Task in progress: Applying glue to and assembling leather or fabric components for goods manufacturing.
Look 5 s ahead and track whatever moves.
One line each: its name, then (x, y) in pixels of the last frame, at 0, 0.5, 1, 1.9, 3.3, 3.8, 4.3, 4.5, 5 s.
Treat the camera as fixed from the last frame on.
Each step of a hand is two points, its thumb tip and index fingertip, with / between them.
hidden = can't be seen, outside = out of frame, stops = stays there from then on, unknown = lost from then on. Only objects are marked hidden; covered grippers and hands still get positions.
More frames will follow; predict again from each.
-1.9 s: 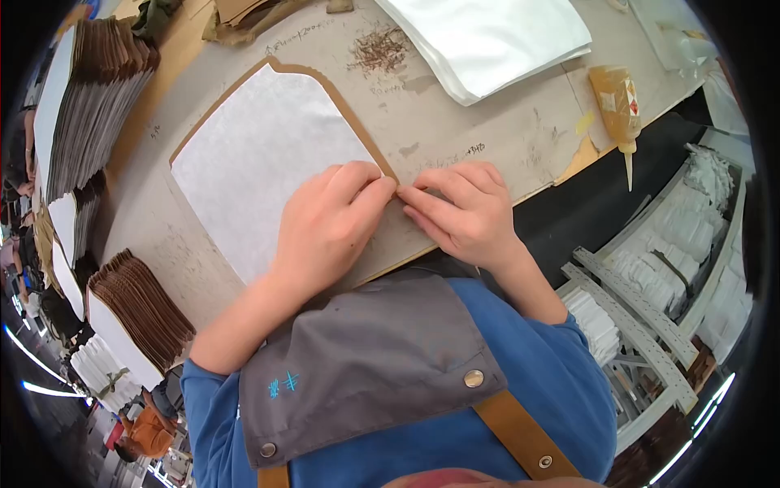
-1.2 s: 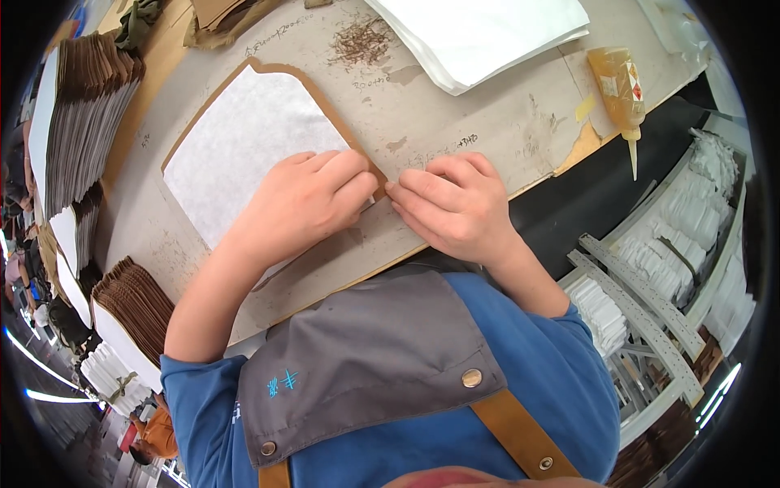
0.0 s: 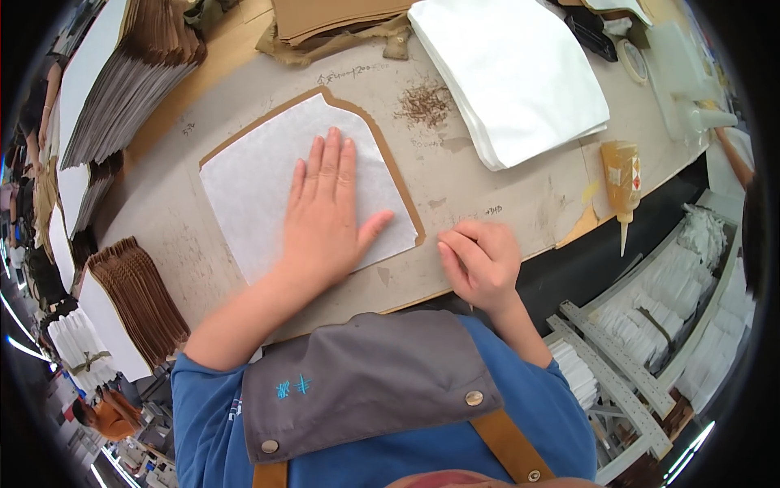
brown panel with white lining: (307, 195) (307, 195) (307, 195) (322, 185) (269, 233) (245, 268) (195, 309) (160, 338) (122, 323)
left hand: (380, 213)/(346, 140) (397, 228)/(400, 149) (246, 185)/(209, 151) (233, 166)/(218, 144) (197, 278)/(203, 254) (180, 307)/(188, 288) (158, 342)/(157, 325) (133, 355)/(129, 340) (99, 323)/(95, 309)
right hand: (441, 245)/(445, 239) (446, 245)/(448, 238) (455, 235)/(455, 229) (458, 222)/(461, 221) (379, 191)/(364, 175) (313, 234)/(306, 204) (217, 264)/(206, 251) (164, 305)/(157, 295) (111, 297)/(113, 292)

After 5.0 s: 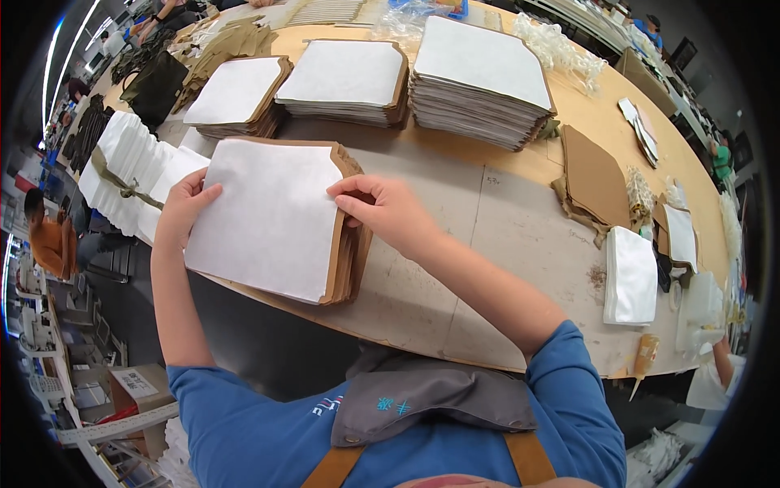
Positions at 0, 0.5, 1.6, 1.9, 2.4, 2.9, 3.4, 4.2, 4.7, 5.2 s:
stack of white lining sheets: (631, 277) (631, 277) (631, 277) (631, 277) (630, 290) (635, 298) stops
left hand: (220, 186)/(220, 170) (213, 190)/(206, 163) (528, 322)/(548, 303) (581, 313)/(597, 274) (587, 326)/(604, 285) (575, 330)/(601, 305) (540, 283)/(549, 274) (531, 289)/(542, 285) (533, 296)/(541, 292) (535, 299)/(542, 295)
right hand: (339, 198)/(331, 195) (330, 210)/(327, 196) (631, 344)/(657, 332) (646, 330)/(666, 319) (645, 316)/(652, 307) (646, 328)/(648, 322) (641, 380)/(578, 363) (630, 203)/(622, 211) (579, 205)/(581, 196) (588, 198)/(590, 193)

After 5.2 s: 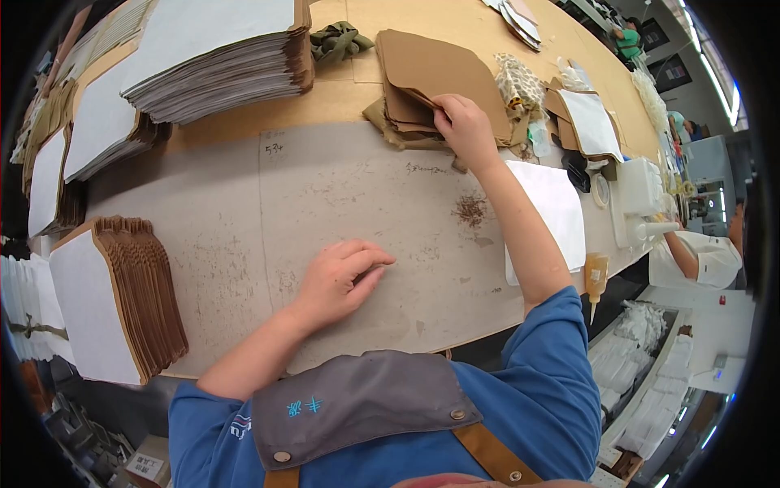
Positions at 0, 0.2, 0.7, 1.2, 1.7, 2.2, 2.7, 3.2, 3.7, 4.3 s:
amber glue squeeze bottle: (596, 276) (596, 276) (596, 276) (596, 276) (596, 276) (592, 265) (622, 280) (505, 222) (487, 223) (491, 229)
plain brown leather panel: (439, 77) (439, 78) (435, 74) (390, 196) (373, 241) (370, 249) (370, 249) (368, 256) stops
left hand: (378, 272)/(388, 265) (378, 272)/(388, 264) (377, 271)/(386, 265) (324, 258)/(332, 219) (308, 297)/(327, 285) (295, 302)/(317, 292) (296, 306)/(318, 296) (294, 326)/(322, 310) (285, 275)/(290, 244) (290, 277)/(292, 247)
right hand: (432, 110)/(432, 103) (438, 107)/(442, 103) (448, 90)/(448, 97) (374, 276)/(374, 268) (522, 251)/(545, 231) (586, 254)/(606, 257) (633, 291)/(620, 260) (526, 235)/(495, 190) (481, 225)/(482, 192) (476, 238)/(486, 191)

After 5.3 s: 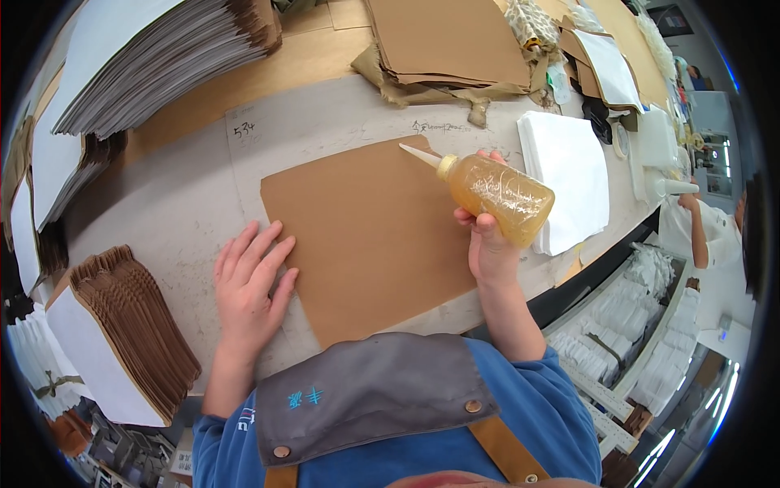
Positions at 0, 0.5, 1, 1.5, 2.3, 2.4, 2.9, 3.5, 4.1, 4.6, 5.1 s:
amber glue squeeze bottle: (497, 196) (458, 201) (391, 210) (355, 247) (491, 206) (482, 194) (328, 175) (321, 173) (341, 227) (362, 281) (414, 289)
right hand: (483, 218)/(493, 155) (441, 229)/(453, 151) (364, 251)/(390, 154) (334, 280)/(345, 180) (456, 244)/(474, 154) (493, 232)/(457, 133) (345, 186)/(355, 107) (339, 186)/(350, 108) (370, 241)/(350, 151) (394, 311)/(353, 213) (446, 323)/(377, 235)

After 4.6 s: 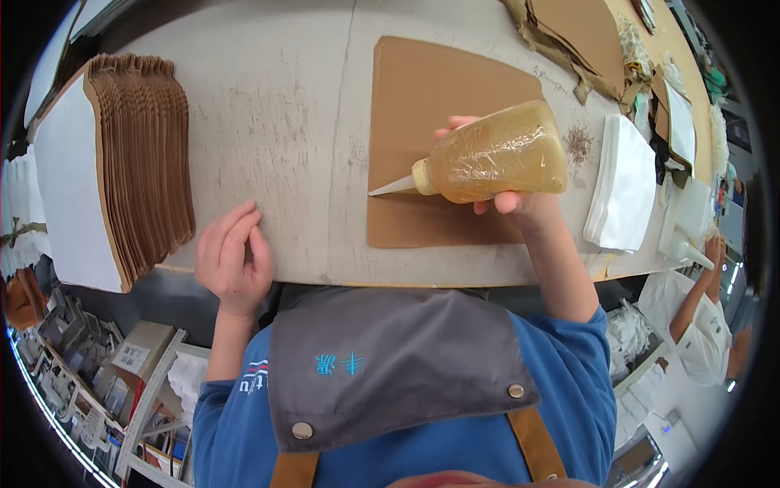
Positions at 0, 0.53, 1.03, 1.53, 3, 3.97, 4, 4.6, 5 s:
amber glue squeeze bottle: (494, 156) (526, 188) (632, 124) (618, 114) (629, 162) (623, 194) (623, 196) (615, 238) (600, 266)
left hand: (251, 226)/(255, 213) (244, 223)/(247, 208) (222, 228)/(227, 211) (220, 231)/(226, 214) (216, 230)/(223, 211) (214, 226)/(221, 207) (215, 225)/(221, 206) (214, 219)/(220, 200) (216, 215)/(221, 198)
right hand: (507, 207)/(459, 113) (551, 240)/(475, 143) (636, 137)/(624, 111) (612, 125)/(611, 98) (636, 188)/(609, 125) (625, 229)/(606, 154) (623, 232)/(606, 156) (599, 282)/(603, 204) (587, 312)/(590, 229)

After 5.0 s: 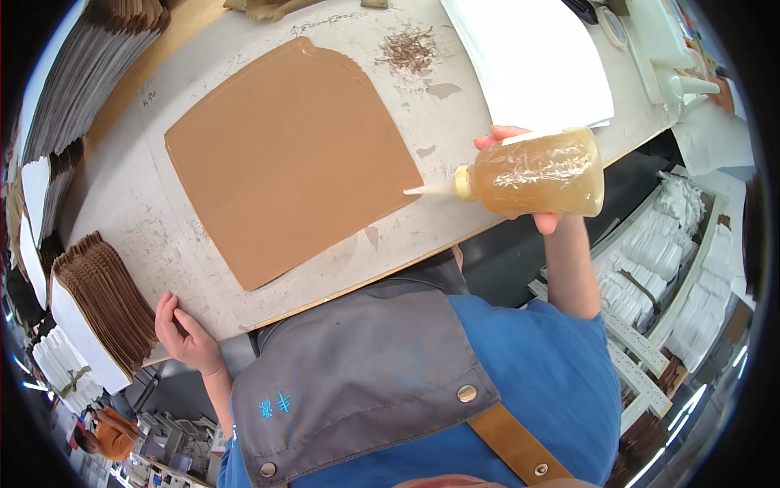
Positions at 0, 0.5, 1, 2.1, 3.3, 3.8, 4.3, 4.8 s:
amber glue squeeze bottle: (534, 174) (532, 234) (499, 253) (340, 324) (627, 150) (630, 99) (647, 124) (647, 124)
left hand: (175, 310)/(172, 297) (176, 306)/(171, 292) (180, 304)/(175, 292) (189, 303)/(187, 292) (179, 302)/(176, 290) (174, 303)/(169, 289) (158, 298)/(142, 283) (374, 184)/(412, 176)
right hand: (543, 251)/(494, 133) (522, 282)/(520, 169) (485, 300)/(485, 179) (330, 358)/(305, 269) (652, 143)/(648, 120) (608, 97)/(634, 82) (548, 133)/(550, 122) (545, 124)/(550, 115)

